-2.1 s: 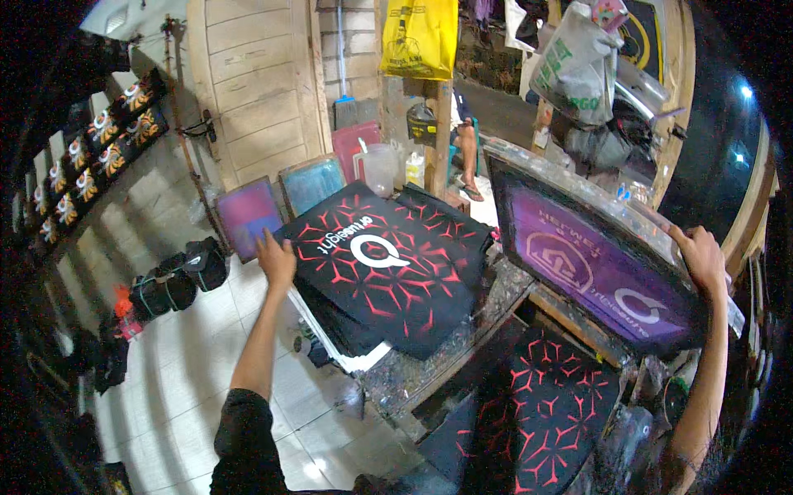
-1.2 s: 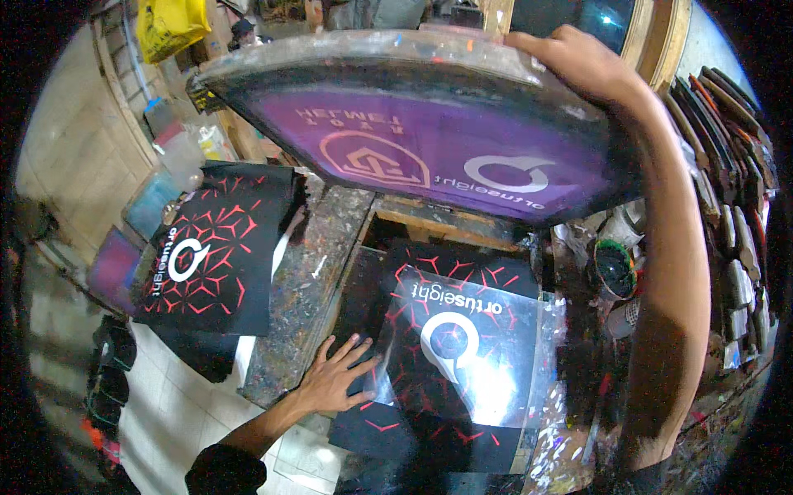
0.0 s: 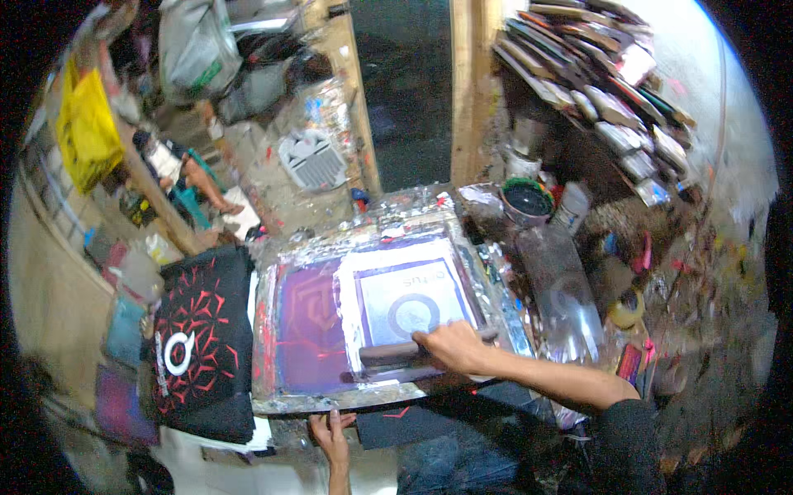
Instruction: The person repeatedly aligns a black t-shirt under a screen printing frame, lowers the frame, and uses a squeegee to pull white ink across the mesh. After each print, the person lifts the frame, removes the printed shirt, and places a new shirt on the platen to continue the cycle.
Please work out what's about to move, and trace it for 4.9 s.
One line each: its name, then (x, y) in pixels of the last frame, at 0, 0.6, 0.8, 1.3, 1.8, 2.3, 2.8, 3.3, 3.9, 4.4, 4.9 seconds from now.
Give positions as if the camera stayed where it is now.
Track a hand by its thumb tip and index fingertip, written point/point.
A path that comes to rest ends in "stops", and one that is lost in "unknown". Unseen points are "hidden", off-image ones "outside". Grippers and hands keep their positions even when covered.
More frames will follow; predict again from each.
screen printing frame with purple mesh: (369, 319) (365, 328) (371, 325) (369, 332) (369, 321) (341, 261) (323, 231) (320, 169) (314, 184) (324, 185) (326, 170)
wooden squeegee: (424, 348) (414, 293) (417, 328) (411, 302) (428, 357) (386, 200) (369, 147) (363, 79) (359, 96) (340, 98) (332, 86)
black fabric with red pattern: (415, 423) (415, 423) (415, 423) (415, 423) (415, 423) (415, 423) (408, 398) (397, 382) (205, 340) stops
black fabric with red pattern: hidden hidden hidden hidden hidden hidden hidden hidden (377, 389) (395, 387) (409, 337)
left hand: (330, 410)/(327, 406) (329, 420)/(328, 421) (331, 416)/(330, 419) (332, 424)/(328, 424) (308, 406)/(320, 408) (368, 353)/(340, 349) (308, 359)/(279, 342) (304, 308)/(297, 302) (353, 328)/(341, 305) (388, 418)/(374, 396) (373, 380)/(364, 353)
right hand: (428, 351)/(423, 339) (411, 297)/(409, 285) (416, 331)/(420, 316) (407, 306)/(410, 295) (414, 363)/(430, 342) (357, 214)/(407, 192) (345, 159)/(399, 140) (375, 76)/(399, 68) (355, 90)/(399, 87) (342, 106)/(357, 90) (346, 79)/(381, 90)

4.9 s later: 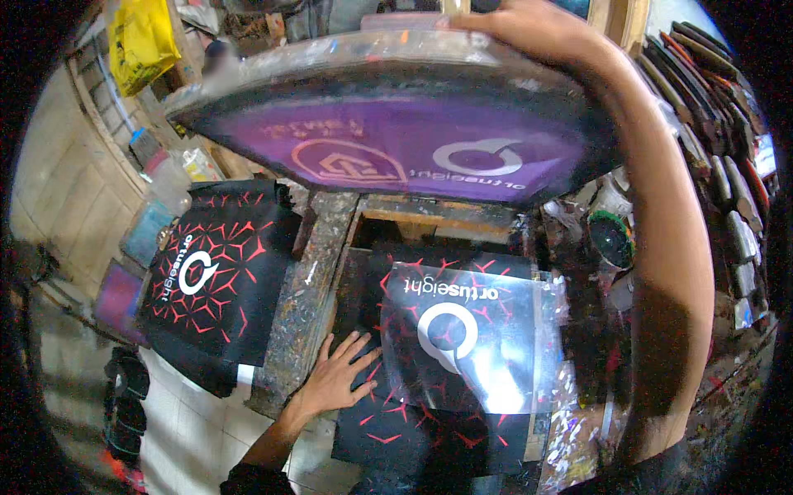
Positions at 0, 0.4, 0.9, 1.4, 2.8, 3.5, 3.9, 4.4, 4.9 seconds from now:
screen printing frame with purple mesh: (403, 130) (396, 126) (420, 125) (405, 148) (395, 319) (403, 323) (370, 321) (384, 168) (387, 141)
wooden squeegee: (440, 24) (452, 34) (468, 48) (485, 65) (440, 376) (440, 385) (450, 338) (447, 78) (468, 49)
clear film with white logo: (461, 340) (461, 340) (461, 340) (471, 343) (470, 402) stops
black fabric with red pattern: (436, 359) (437, 348) (422, 390) (402, 441) (402, 441) (402, 441) (402, 441) (440, 352) (355, 350)
right hand: (463, 19)/(503, 52) (461, 3)/(470, 15) (451, 2)/(477, 16) (439, 57)/(507, 66) (444, 376)/(444, 363) (434, 382)/(437, 370) (421, 357)/(487, 340) (433, 81)/(513, 96) (476, 46)/(534, 71)

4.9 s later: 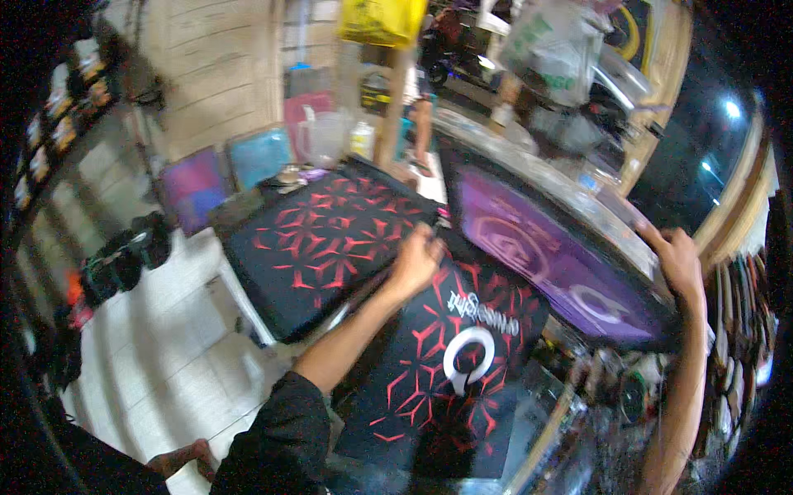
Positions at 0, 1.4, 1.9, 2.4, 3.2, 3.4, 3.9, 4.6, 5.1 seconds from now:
wooden squeegee: (634, 218) (625, 202) (622, 199) (621, 202) (625, 190) (625, 194) (623, 192) hidden hidden
black fabric with red pattern: (446, 365) (323, 214) (320, 209) (338, 202) (322, 214) (322, 214) hidden hidden hidden
black fabric with red pattern: (325, 241) (325, 241) (325, 241) (325, 241) (403, 405) (462, 411) (471, 404) (470, 404) (476, 402)
left hand: (436, 246)/(428, 235) (355, 255)/(349, 240) (344, 242)/(342, 225) (339, 241)/(364, 222) (386, 441)/(400, 421) (433, 430)/(449, 413) (406, 412)/(413, 378) (394, 415)/(416, 389) (393, 417)/(416, 391)
right hand: (643, 223)/(657, 250) (630, 209)/(649, 226) (630, 211)/(646, 216) (626, 206)/(650, 224) (630, 210)/(644, 210) (628, 199)/(646, 215) (626, 199)/(645, 222) (637, 190)/(642, 221) (642, 189)/(640, 204)

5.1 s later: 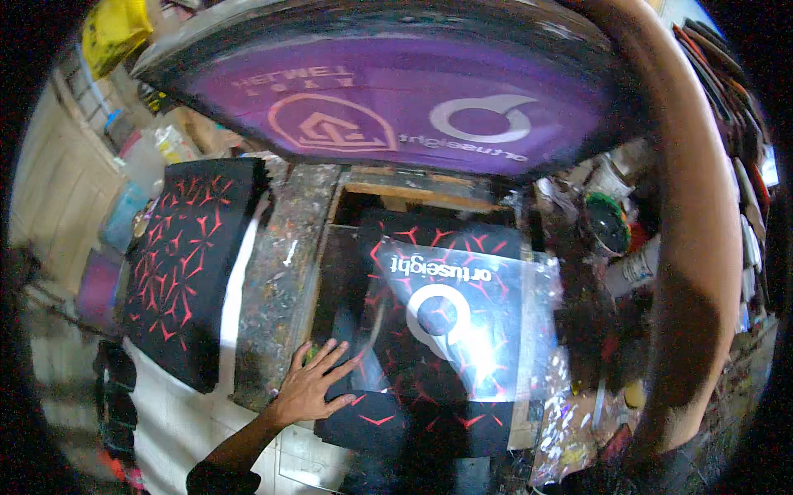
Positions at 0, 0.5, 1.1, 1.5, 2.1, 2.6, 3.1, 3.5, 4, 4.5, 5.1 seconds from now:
screen printing frame with purple mesh: (390, 97) (399, 94) (371, 295) (378, 293) (384, 299) (379, 299) (381, 306) (359, 165) (358, 120) (365, 134) (382, 106)
wooden squeegee: hidden outside (447, 363) (437, 331) (430, 356) (439, 297) (446, 375) (485, 94) (459, 12) (470, 39) outside
clear film with white logo: (446, 324) (446, 324) (446, 324) (446, 324) (446, 324) (446, 324) (446, 324) (562, 342) (569, 391) stops
black fabric with red pattern: (428, 334) (435, 341) (399, 435) (399, 435) (399, 435) (399, 435) (399, 435) (399, 435) (425, 337) (441, 327) (165, 332)
left hand: (354, 400)/(357, 360) (352, 400)/(354, 363) (284, 364)/(282, 342) (324, 389)/(318, 374) (325, 395)/(331, 401) (322, 398)/(322, 400) (298, 386)/(300, 393) (541, 406)/(543, 385) (388, 206)/(385, 200) (380, 204)/(373, 192) (127, 243)/(115, 230)
right hand: outside outside (409, 352)/(445, 315) (435, 326)/(435, 309) (430, 356)/(439, 339) (431, 304)/(444, 287) (419, 381)/(459, 370) (462, 112)/(550, 119) (461, 9)/(532, 43) (465, 35)/(534, 67) outside/(517, 24)

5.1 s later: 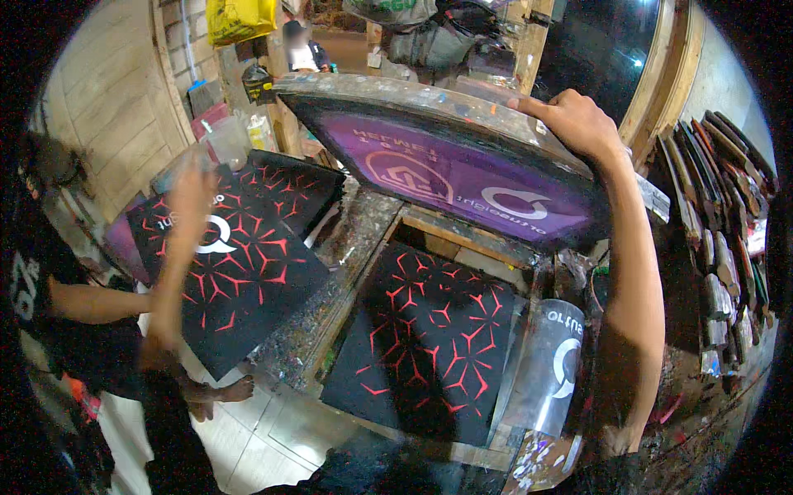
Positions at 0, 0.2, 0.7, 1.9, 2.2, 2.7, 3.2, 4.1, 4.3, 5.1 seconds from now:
screen printing frame with purple mesh: (458, 163) (455, 168) (448, 159) (464, 171) (427, 287) (411, 308) (410, 317) (415, 317) (421, 304) (451, 166)
wooden squeegee: (514, 101) (518, 114) (520, 92) (533, 131) (472, 321) (452, 333) (440, 365) (433, 382) (446, 372) (520, 121)
clear film with white logo: (548, 366) (549, 366) (465, 340) (473, 348) (555, 366) stops
black fabric with red pattern: (424, 340) (424, 340) (427, 353) (400, 410) (400, 410) (400, 410) (400, 410) (400, 410) (400, 410) (433, 350)
left hand: (219, 192)/(213, 177) (501, 416)/(527, 395) (375, 372)/(381, 341) (430, 376)/(434, 348) (306, 309)/(302, 291) (322, 362)/(321, 364) (317, 368)/(310, 374) (314, 357)/(315, 363) (301, 344)/(308, 353) (431, 253)/(421, 242)
right hand: (516, 102)/(556, 124) (518, 114)/(561, 135) (522, 103)/(545, 109) (508, 124)/(550, 140) (449, 316)/(482, 304) (450, 332)/(453, 320) (451, 359)/(453, 346) (429, 378)/(438, 369) (421, 374)/(456, 368) (517, 124)/(561, 143)

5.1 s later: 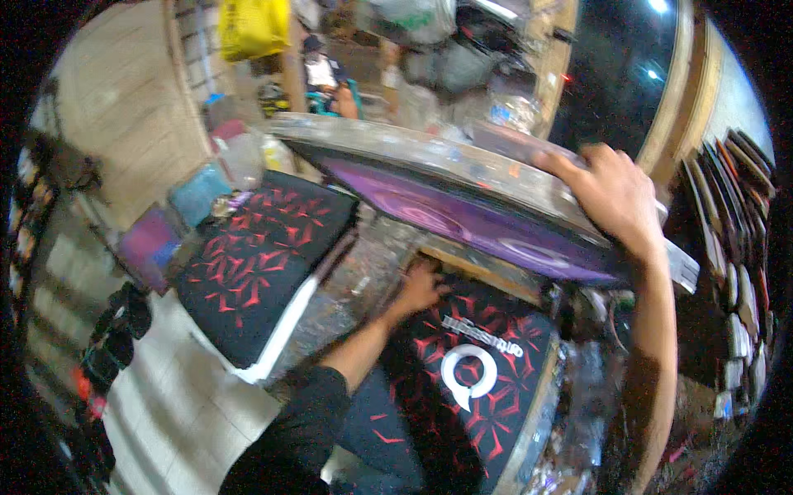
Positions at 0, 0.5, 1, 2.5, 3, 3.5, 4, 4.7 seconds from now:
screen printing frame with purple mesh: (471, 204) (464, 185) (469, 181) (467, 182) (469, 180) (485, 190) (479, 197) (474, 198)
wooden squeegee: (545, 155) (546, 125) (563, 128) (541, 115) (547, 117) (559, 127) (555, 129) (573, 113)
black fabric with red pattern: (446, 384) (251, 284) (249, 270) hidden hidden hidden hidden hidden
black fabric with red pattern: (260, 260) (260, 260) (260, 260) (257, 254) (254, 252) (264, 254) (305, 345) (359, 403)
left hand: (447, 284)/(438, 272) (155, 233)/(146, 233) (339, 244)/(327, 228) (344, 221)/(332, 207) (304, 225)/(316, 187) (263, 252)/(269, 237) (363, 417)/(376, 391) (290, 391)/(289, 365)
right hand: (543, 160)/(588, 178) (560, 125)/(593, 149) (569, 128)/(601, 147) (548, 121)/(576, 131) (550, 122)/(573, 130) (543, 120)/(567, 126) (540, 120)/(572, 127) (586, 123)/(566, 108)

